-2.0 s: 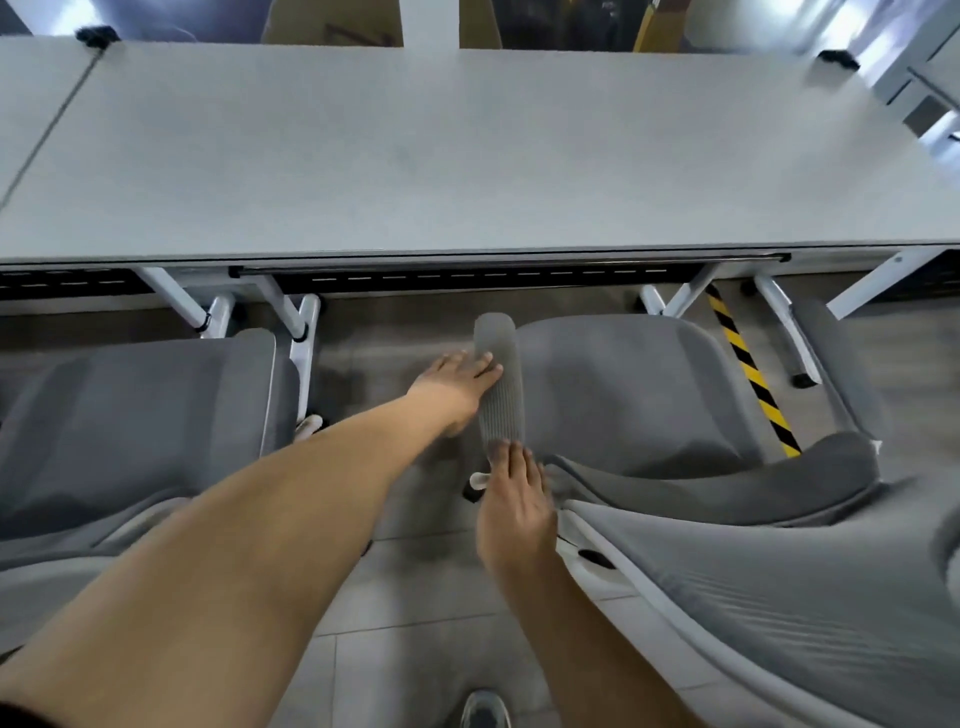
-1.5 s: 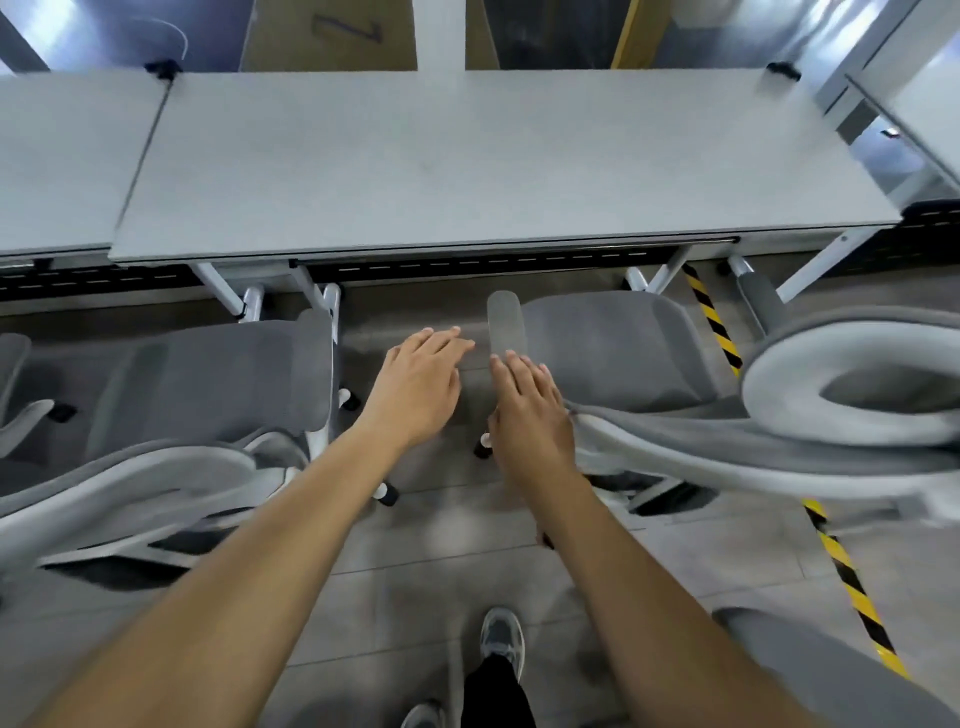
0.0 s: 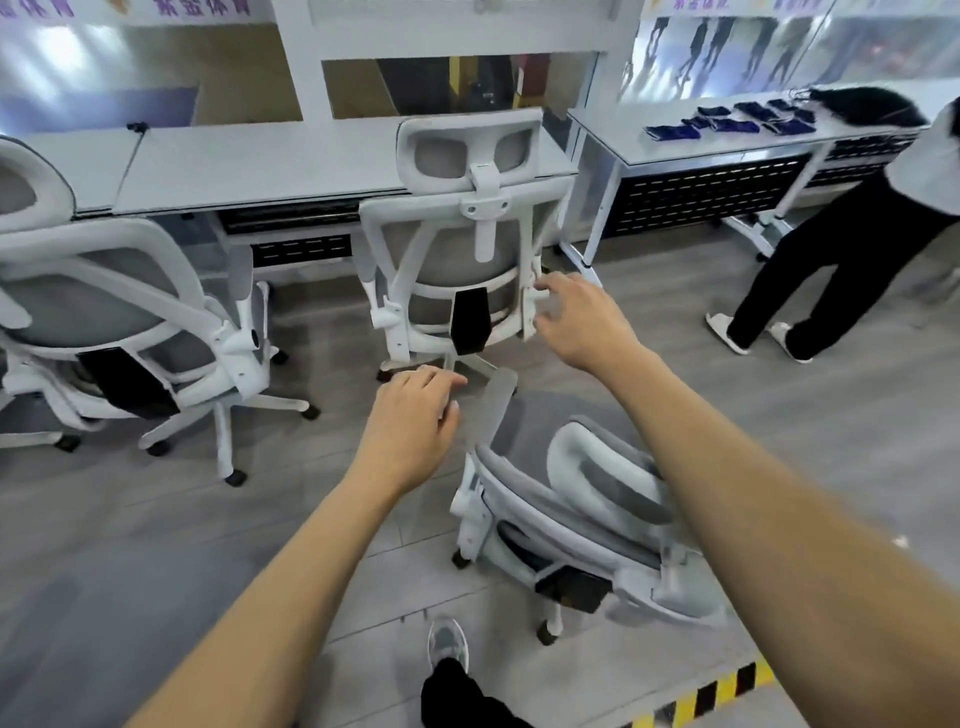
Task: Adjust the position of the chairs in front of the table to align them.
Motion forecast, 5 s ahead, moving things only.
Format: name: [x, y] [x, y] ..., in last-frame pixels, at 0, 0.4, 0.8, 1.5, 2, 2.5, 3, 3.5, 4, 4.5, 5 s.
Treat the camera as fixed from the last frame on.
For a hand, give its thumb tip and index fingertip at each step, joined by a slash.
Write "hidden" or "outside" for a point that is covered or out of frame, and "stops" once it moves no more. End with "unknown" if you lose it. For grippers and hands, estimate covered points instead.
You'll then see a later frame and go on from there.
white office chair with grey mesh: [570, 510] [647, 582] [704, 603] [712, 596] [722, 599] [728, 606] [559, 477] stops
white office chair with grey mesh: [120, 638] [120, 638] [120, 638] [120, 638] [120, 638] [120, 638] [120, 638] [120, 638] outside outside outside
left hand: [452, 403]/[461, 384] [574, 560]/[536, 501] [611, 613]/[566, 570] [645, 643]/[587, 615] [669, 649]/[604, 615] [661, 645]/[593, 606] outside outside outside outside outside
right hand: [545, 308]/[540, 283] [759, 439]/[749, 411] [858, 611]/[830, 588] [826, 529]/[795, 529] [826, 530]/[798, 530] [843, 545]/[807, 538] [794, 679]/[812, 633] outside outside outside outside

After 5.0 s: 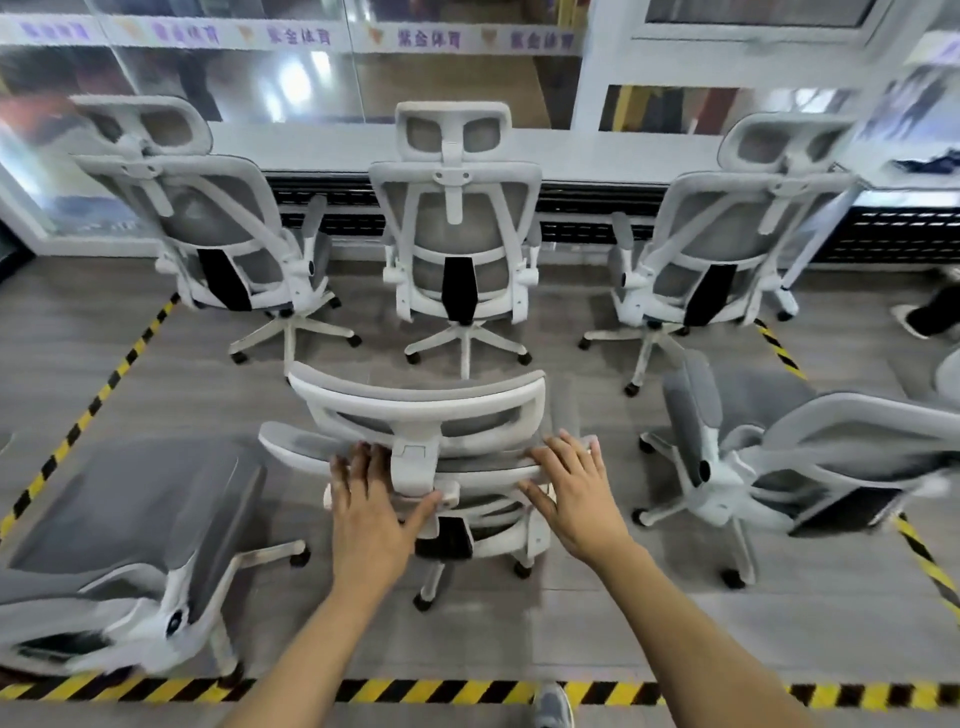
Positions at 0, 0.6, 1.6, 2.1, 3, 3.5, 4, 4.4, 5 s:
white office chair with grey mesh: [810, 458] [810, 458] [877, 422] [875, 418] outside stops
white office chair with grey mesh: [442, 473] [430, 440] [426, 433] [426, 438] [451, 438] stops
white office chair with grey mesh: [113, 578] [113, 578] [113, 578] [113, 578] [113, 578] [113, 578] outside outside outside
left hand: [437, 491]/[375, 450] [614, 451]/[596, 413] [587, 392]/[563, 395] [590, 394]/[566, 395] [496, 477]/[484, 454] [50, 720]/[55, 684] outside outside outside
right hand: [524, 481]/[531, 457] [718, 430]/[724, 396] [838, 412]/[850, 409] [849, 408]/[862, 402] [619, 443]/[611, 412] [227, 616]/[208, 581] outside outside outside

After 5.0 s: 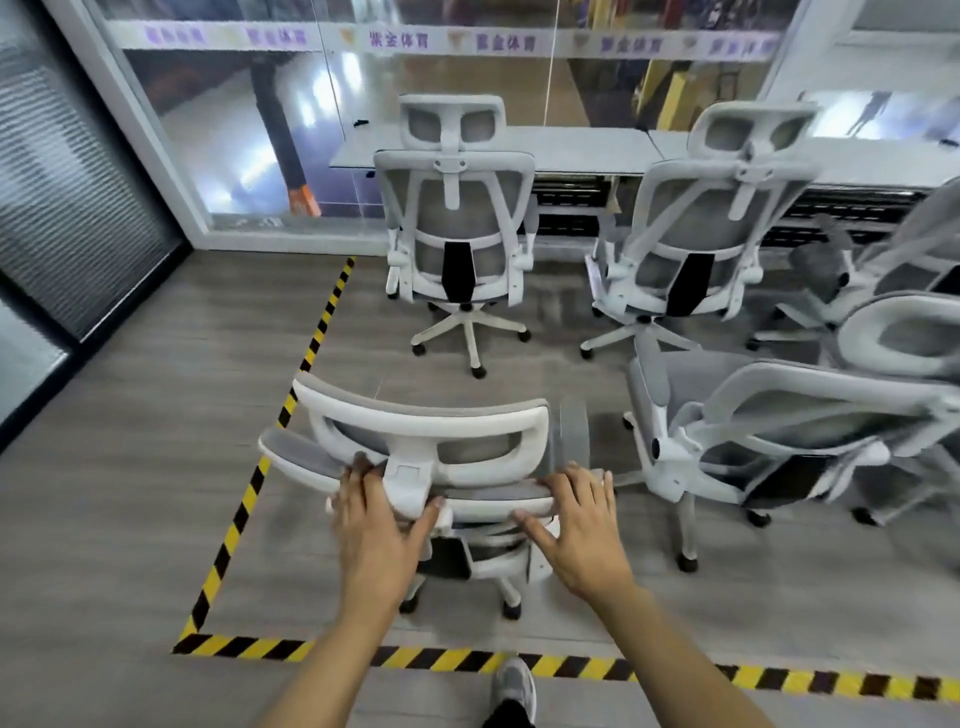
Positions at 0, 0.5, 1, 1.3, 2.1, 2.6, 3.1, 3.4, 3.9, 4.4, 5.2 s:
white office chair with grey mesh: [922, 473] [922, 473] [922, 473] [922, 473] [922, 473] [922, 473] [922, 473] [922, 473] [922, 473] [922, 473] outside
white office chair with grey mesh: [795, 435] [795, 435] [795, 435] [795, 435] [797, 401] [792, 377] [812, 386] [842, 377] [917, 372] outside outside
white office chair with grey mesh: [442, 488] [445, 388] [418, 382] [402, 382] [395, 388] [389, 394] [385, 394] [384, 395] [463, 422] stops
left hand: [437, 497]/[377, 455] [452, 365]/[414, 353] [421, 347]/[384, 343] [407, 344]/[367, 335] [534, 348]/[519, 346] [533, 347]/[519, 346] [534, 346]/[518, 345] [571, 360]/[560, 346] [894, 378]/[879, 351] outside outside
right hand: [521, 508]/[538, 487] [520, 369]/[534, 364] [488, 350]/[502, 347] [503, 352]/[515, 334] [756, 373]/[766, 361] [745, 350]/[753, 341] [754, 364]/[762, 353] [767, 368]/[764, 350] outside outside outside

